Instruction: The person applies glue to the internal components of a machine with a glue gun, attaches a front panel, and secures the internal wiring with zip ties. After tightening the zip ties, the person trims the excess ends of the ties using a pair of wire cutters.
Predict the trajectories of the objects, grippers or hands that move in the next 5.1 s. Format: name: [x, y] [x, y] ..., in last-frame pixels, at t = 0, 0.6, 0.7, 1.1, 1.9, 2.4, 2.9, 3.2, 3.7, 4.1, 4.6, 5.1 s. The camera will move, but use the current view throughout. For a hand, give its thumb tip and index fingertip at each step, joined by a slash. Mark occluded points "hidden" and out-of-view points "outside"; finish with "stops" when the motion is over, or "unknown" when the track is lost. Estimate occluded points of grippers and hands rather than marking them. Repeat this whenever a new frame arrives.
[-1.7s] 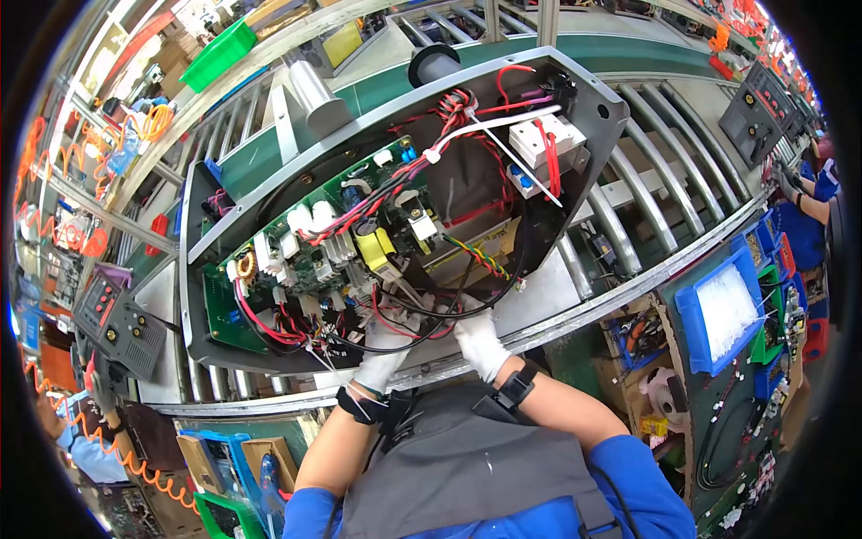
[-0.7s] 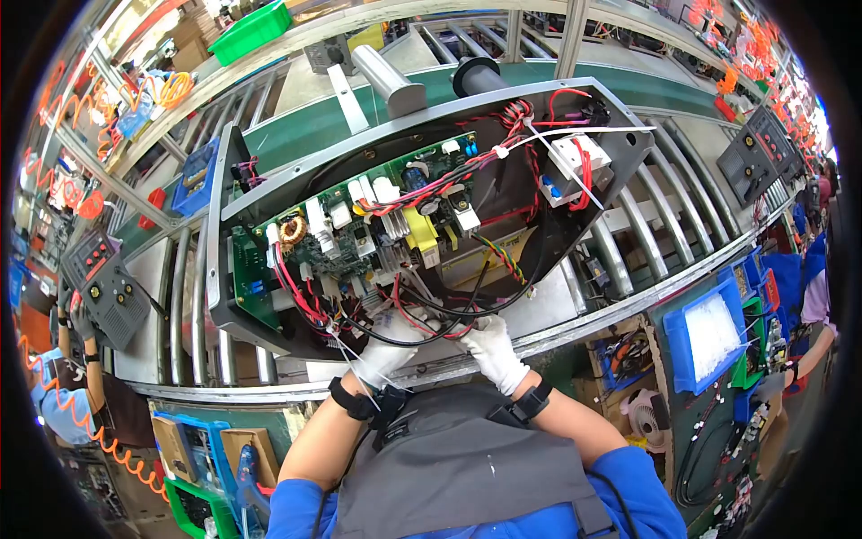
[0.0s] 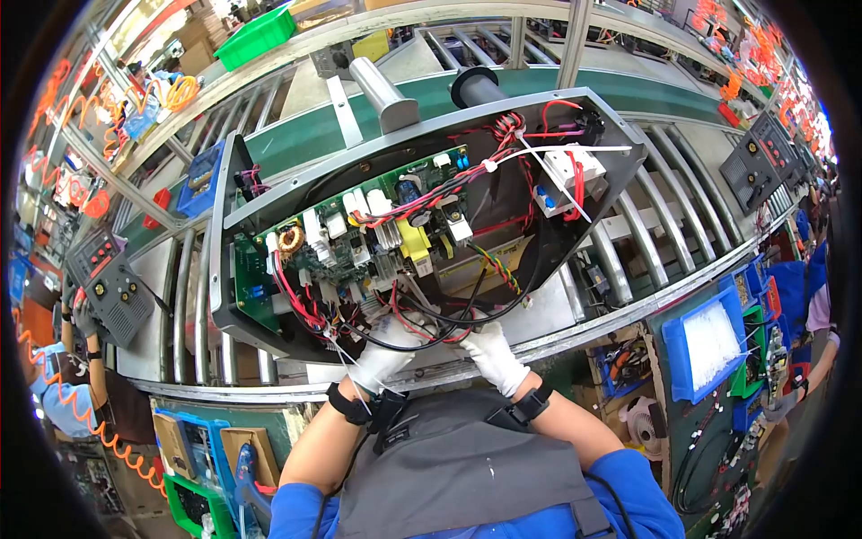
left hand: [426, 331]/[434, 319] [429, 330]/[434, 316] [430, 331]/[433, 315] [434, 331]/[435, 315] [438, 339]/[430, 332] [440, 344]/[440, 337] [437, 338]/[439, 327] [429, 328]/[426, 324] [432, 329]/[435, 323] [426, 316]/[426, 323] [432, 390]/[431, 387] [388, 400]/[389, 394]
right hand: [449, 328]/[445, 325] [454, 336]/[440, 322] [452, 335]/[443, 319] [451, 344]/[445, 330] [459, 329]/[449, 322] [450, 355]/[438, 345] [454, 351]/[438, 340] [448, 349]/[442, 348] [437, 344]/[425, 331] [429, 332]/[422, 322] [452, 379]/[443, 362] [486, 363]/[488, 363]

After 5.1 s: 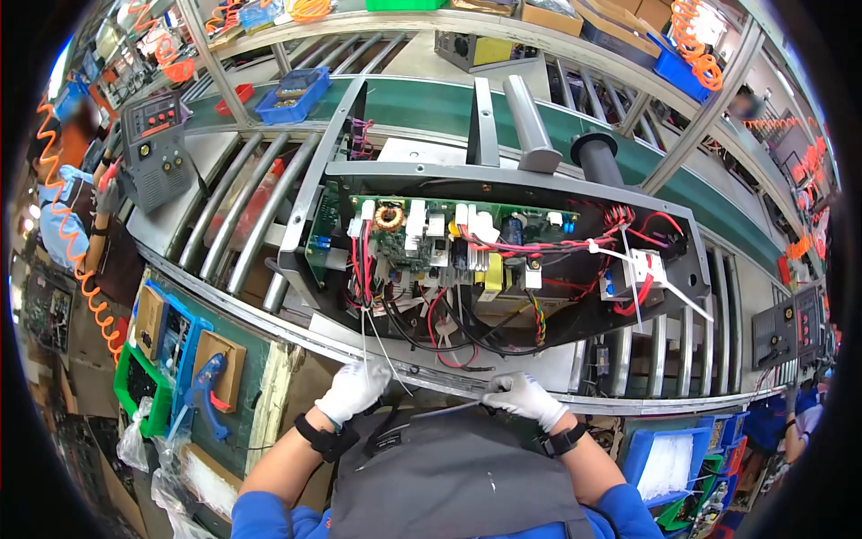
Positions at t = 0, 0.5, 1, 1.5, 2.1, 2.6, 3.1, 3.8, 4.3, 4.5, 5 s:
left hand: [378, 381]/[381, 377] [444, 389]/[435, 392] [444, 369]/[434, 375] [437, 324]/[440, 313] [447, 330]/[445, 321] [442, 331]/[437, 314] [444, 330]/[442, 318] [426, 346]/[421, 335] [441, 327]/[438, 326] stops
right hand: [482, 392]/[482, 392] [470, 376]/[462, 380] [497, 322]/[493, 320] [491, 319]/[487, 321] [503, 321]/[502, 316] [513, 323]/[513, 320] [478, 319]/[476, 318] [457, 320]/[460, 316] [453, 322]/[454, 316] [451, 324]/[452, 317] [444, 329]/[447, 324]

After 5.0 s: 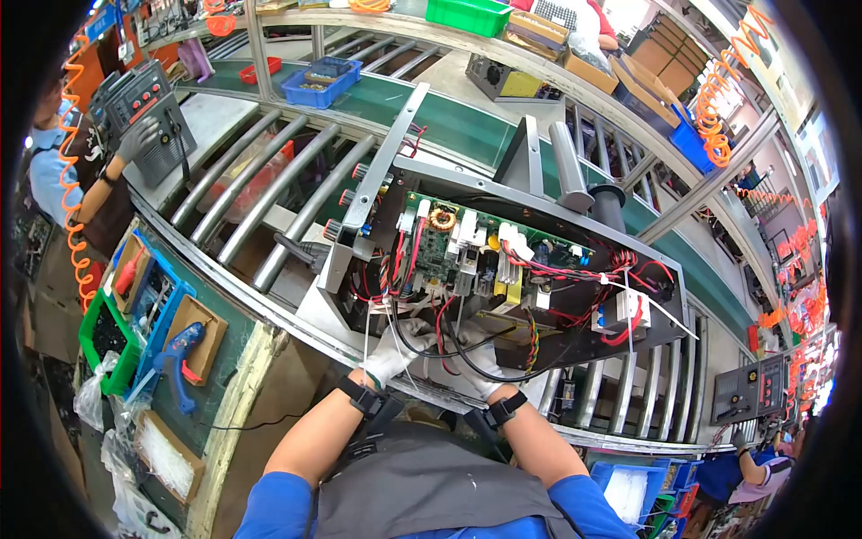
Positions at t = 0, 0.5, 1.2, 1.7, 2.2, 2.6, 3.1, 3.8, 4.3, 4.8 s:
left hand: [435, 338]/[431, 335] [438, 334]/[434, 311] [430, 341]/[435, 332] [445, 327]/[442, 324] [364, 358]/[364, 353] [375, 319]/[380, 321] [380, 318]/[383, 321] [377, 337]/[376, 342] [424, 403]/[438, 394] [376, 385]/[383, 381]
right hand: [442, 338]/[443, 333] [439, 330]/[437, 327] [446, 350]/[449, 330] [436, 340]/[448, 327] [460, 373]/[462, 368] [413, 357]/[411, 350] [417, 319]/[410, 306] [432, 313]/[422, 305] [428, 396]/[422, 379] [491, 395]/[479, 383]

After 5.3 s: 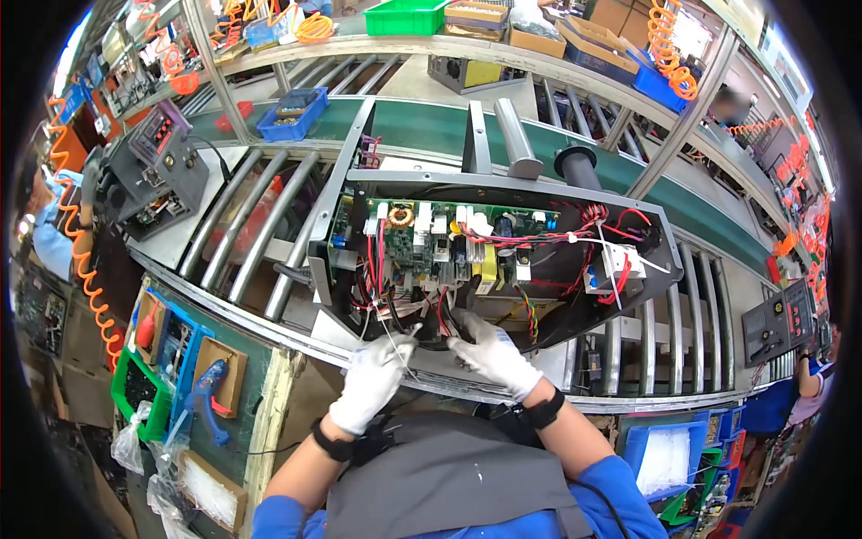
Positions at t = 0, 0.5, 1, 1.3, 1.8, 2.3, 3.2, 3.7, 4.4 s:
black and red wire bundle: [444, 331] [444, 323] [446, 325] [441, 325] [450, 346] [448, 341] [450, 312] [429, 314] [431, 317]
white zip tie: [408, 337] [417, 326] [425, 316] [431, 309] [427, 343] [442, 340] [450, 307] [423, 316] [435, 327]
left hand: [406, 351]/[408, 340] [431, 328]/[430, 331] [431, 324]/[434, 328] [426, 328]/[413, 341] [428, 352]/[426, 358] [441, 355]/[439, 360] [444, 324]/[450, 306] [408, 332]/[412, 313] [422, 346]/[424, 335]
right hand: [454, 342]/[457, 319] [436, 349]/[449, 308] [456, 332]/[464, 318] [451, 336]/[449, 324] [468, 367]/[477, 346] [457, 361]/[458, 337] [455, 333]/[461, 308] [444, 325]/[443, 308] [448, 319]/[443, 306]

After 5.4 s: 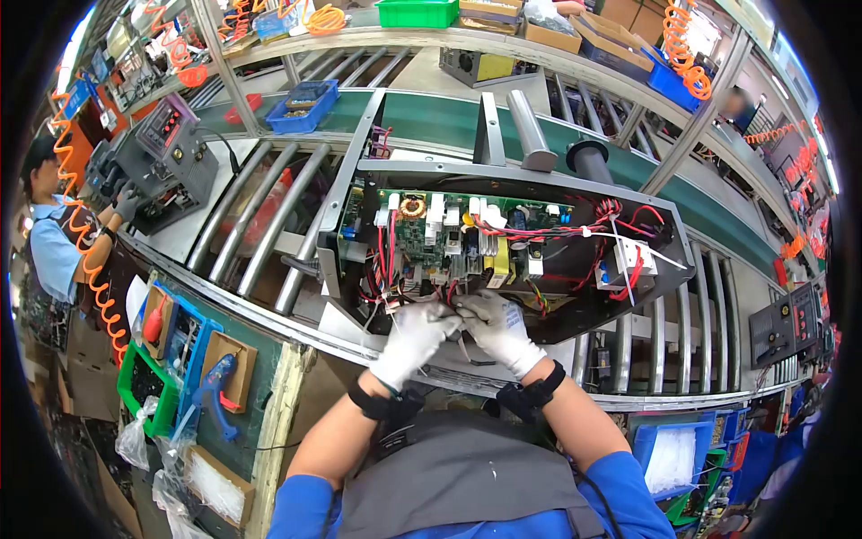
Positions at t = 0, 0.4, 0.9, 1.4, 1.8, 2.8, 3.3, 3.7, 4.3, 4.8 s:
black and red wire bundle: [450, 309] [453, 312] [452, 316] [449, 315] [462, 299] [453, 313] [474, 319] [474, 319] [495, 326] [506, 324]
white zip tie: [451, 317] [458, 319] [457, 326] [454, 326] [462, 310] [461, 339] stops
white zip tie: hidden hidden hidden hidden hidden hidden hidden [474, 380] [486, 365] [508, 342]
left hand: [457, 323]/[448, 325] [450, 326]/[453, 323] [452, 338]/[454, 339] [455, 335]/[455, 338] [460, 313]/[453, 315] [438, 355]/[439, 361] [487, 402]/[492, 397] [468, 391]/[469, 375] [496, 338]/[495, 340] [506, 342]/[504, 332]
right hand: [461, 319]/[457, 303] [463, 318]/[462, 302] [465, 317]/[462, 307] [464, 319]/[461, 307] [466, 323]/[465, 314] [461, 341]/[466, 311] [502, 392]/[494, 383] [500, 385]/[495, 378] [503, 328]/[499, 308] [525, 332]/[520, 319]

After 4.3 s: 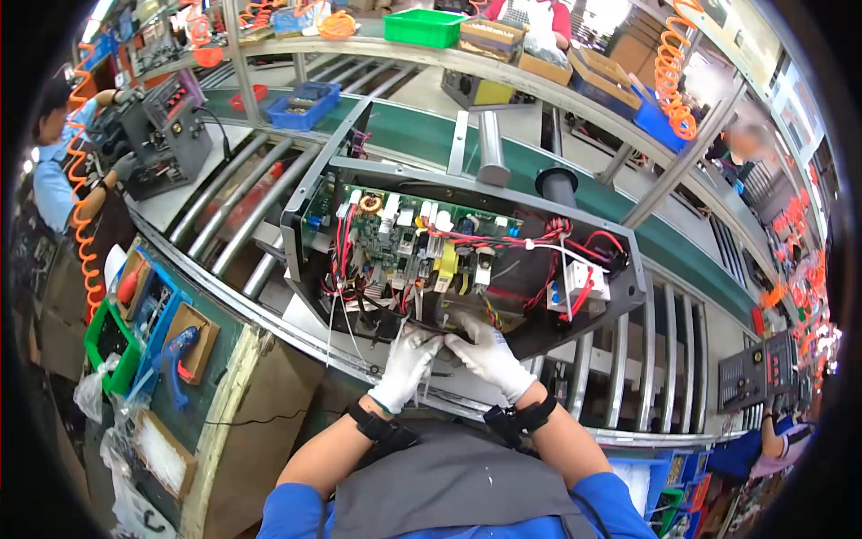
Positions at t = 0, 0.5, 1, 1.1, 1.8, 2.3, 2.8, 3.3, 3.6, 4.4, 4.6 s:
black and red wire bundle: [439, 330] [449, 329] [452, 336] [452, 337] [445, 331] [435, 328] [435, 338] [435, 338] [435, 338] [457, 335] [463, 334]
white zip tie: [428, 369] [451, 348] [460, 350] [459, 351] [453, 346] [453, 346] [452, 354] stops
white zip tie: hidden hidden hidden hidden hidden hidden hidden [450, 392] [454, 388] [470, 380] [472, 376]
left hand: [441, 344]/[441, 347] [449, 348]/[449, 339] [452, 361]/[449, 355] [452, 361]/[449, 357] [451, 361]/[450, 349] [448, 349]/[451, 321] [443, 413]/[452, 378] [408, 394]/[406, 391] [444, 398]/[444, 398] [480, 349]/[470, 361] [485, 345]/[472, 360]
right hand: [449, 335]/[448, 316] [468, 340]/[465, 328] [473, 344]/[468, 334] [469, 348]/[465, 337] [462, 350]/[460, 345] [459, 359]/[449, 357] [451, 414]/[446, 399] [474, 399]/[473, 395] [466, 389]/[464, 370] [495, 350]/[495, 325] [496, 339]/[493, 329]

